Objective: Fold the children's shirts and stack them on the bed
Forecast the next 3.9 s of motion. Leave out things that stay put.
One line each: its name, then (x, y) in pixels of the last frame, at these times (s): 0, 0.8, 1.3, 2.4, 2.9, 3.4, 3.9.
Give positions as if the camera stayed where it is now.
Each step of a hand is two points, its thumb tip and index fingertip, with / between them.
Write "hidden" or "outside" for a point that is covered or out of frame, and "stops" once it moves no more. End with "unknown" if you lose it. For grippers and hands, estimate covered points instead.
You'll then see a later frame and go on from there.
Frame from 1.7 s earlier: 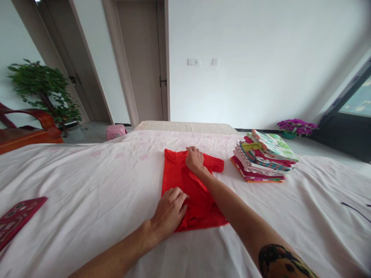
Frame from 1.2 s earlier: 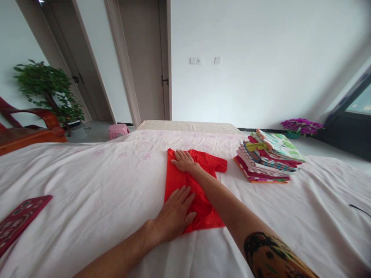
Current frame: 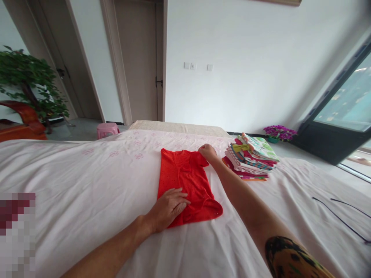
red children's shirt: (187, 184) (183, 185) (180, 185) (179, 188) (177, 190) stops
left hand: (186, 204)/(191, 204) (183, 199)/(188, 197) (197, 229)/(203, 212) (176, 183)/(178, 190) (170, 158)/(167, 157) unknown
right hand: (201, 152)/(200, 153) (198, 177)/(203, 179) (211, 197)/(207, 193) (196, 214)/(190, 197) (204, 205)/(194, 198) (195, 211)/(186, 199) (192, 222)/(184, 212)

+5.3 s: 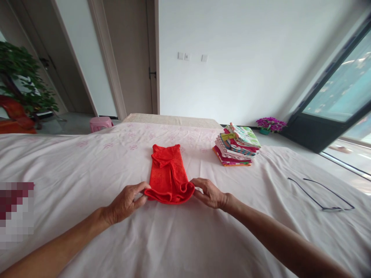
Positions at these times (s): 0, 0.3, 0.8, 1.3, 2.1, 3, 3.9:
red children's shirt: (169, 176) (167, 172) (167, 171) (167, 170) (165, 170) (167, 161) (166, 163)
left hand: (148, 194)/(150, 193) (152, 172)/(151, 176) (153, 173)/(151, 171) (148, 190)/(155, 183) (153, 185)/(154, 178) (159, 154)/(160, 148) (150, 158)/(146, 156)
right hand: (190, 190)/(187, 191) (183, 176)/(182, 175) (184, 172)/(186, 170) (187, 185)/(180, 182) (182, 171)/(180, 174) (175, 151)/(175, 144) (184, 156)/(182, 154)

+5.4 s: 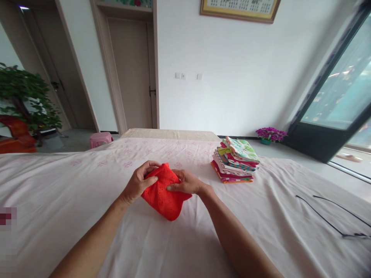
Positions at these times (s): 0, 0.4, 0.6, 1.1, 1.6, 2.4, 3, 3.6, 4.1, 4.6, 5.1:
red children's shirt: (165, 193) (167, 198) (189, 181) (217, 159) (236, 144) (233, 148) (237, 147) (234, 145) (233, 144) (233, 146) (239, 146)
left hand: (157, 177)/(159, 167) (153, 171)/(154, 165) (150, 176)/(149, 172) (153, 181)/(153, 176) (154, 181)/(154, 177) (154, 182)/(155, 180) (152, 182)/(154, 181) (153, 183)/(154, 181) (153, 183)/(154, 181) (152, 183)/(154, 181) (149, 187)/(151, 178)

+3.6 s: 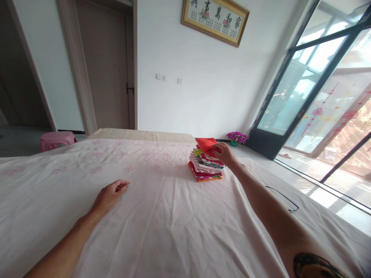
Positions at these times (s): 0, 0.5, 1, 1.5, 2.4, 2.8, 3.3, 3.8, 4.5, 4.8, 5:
left hand: (126, 187)/(128, 185) (126, 187)/(128, 185) (125, 188)/(128, 186) (122, 192)/(125, 182) (81, 198)/(84, 188) stops
right hand: (214, 151)/(212, 148) (215, 153)/(211, 150) (207, 152)/(202, 147) (185, 193)/(185, 181) (191, 195)/(192, 187) (192, 195)/(192, 187) (192, 195)/(192, 187) (193, 195)/(193, 187) (193, 196)/(192, 188) (194, 193)/(191, 188) (217, 160)/(218, 149)

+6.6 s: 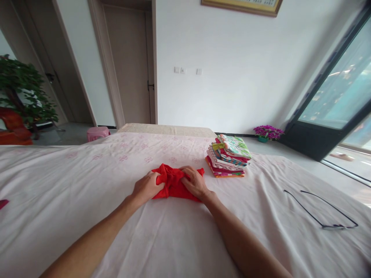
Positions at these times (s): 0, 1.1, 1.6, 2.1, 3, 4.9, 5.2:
red children's shirt: (175, 183) (159, 191) (157, 193) (97, 174) (82, 173) stops
white shirt with lime-green trim: (233, 147) (233, 147) (233, 147) (233, 147) (228, 143) (159, 202) (160, 205)
left hand: (163, 182)/(161, 177) (132, 163)/(137, 167) (132, 164)/(133, 165) (102, 166)/(99, 163) (128, 177)/(133, 173) (125, 167)/(123, 167) (149, 174)/(149, 171)
right hand: (182, 178)/(179, 177) (196, 162)/(195, 166) (199, 169)/(198, 167) (211, 158)/(207, 155) (226, 147)/(223, 150) (181, 173)/(180, 175) (180, 181)/(181, 184)

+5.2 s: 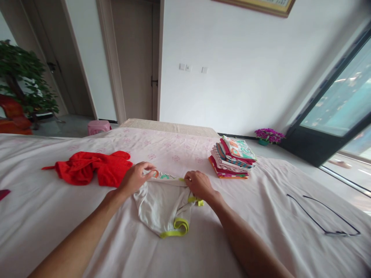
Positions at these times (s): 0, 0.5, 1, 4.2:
white shirt with lime-green trim: (166, 203) (150, 167) (86, 162) (106, 150)
white shirt with orange and teal print: (238, 149) (238, 149) (240, 149) (99, 160)
left hand: (155, 171)/(155, 168) (136, 149)/(141, 148) (109, 165)/(109, 163) (95, 153)/(95, 145)
right hand: (186, 180)/(186, 183) (201, 159)/(200, 158) (233, 156)/(233, 151) (229, 156)/(233, 150)

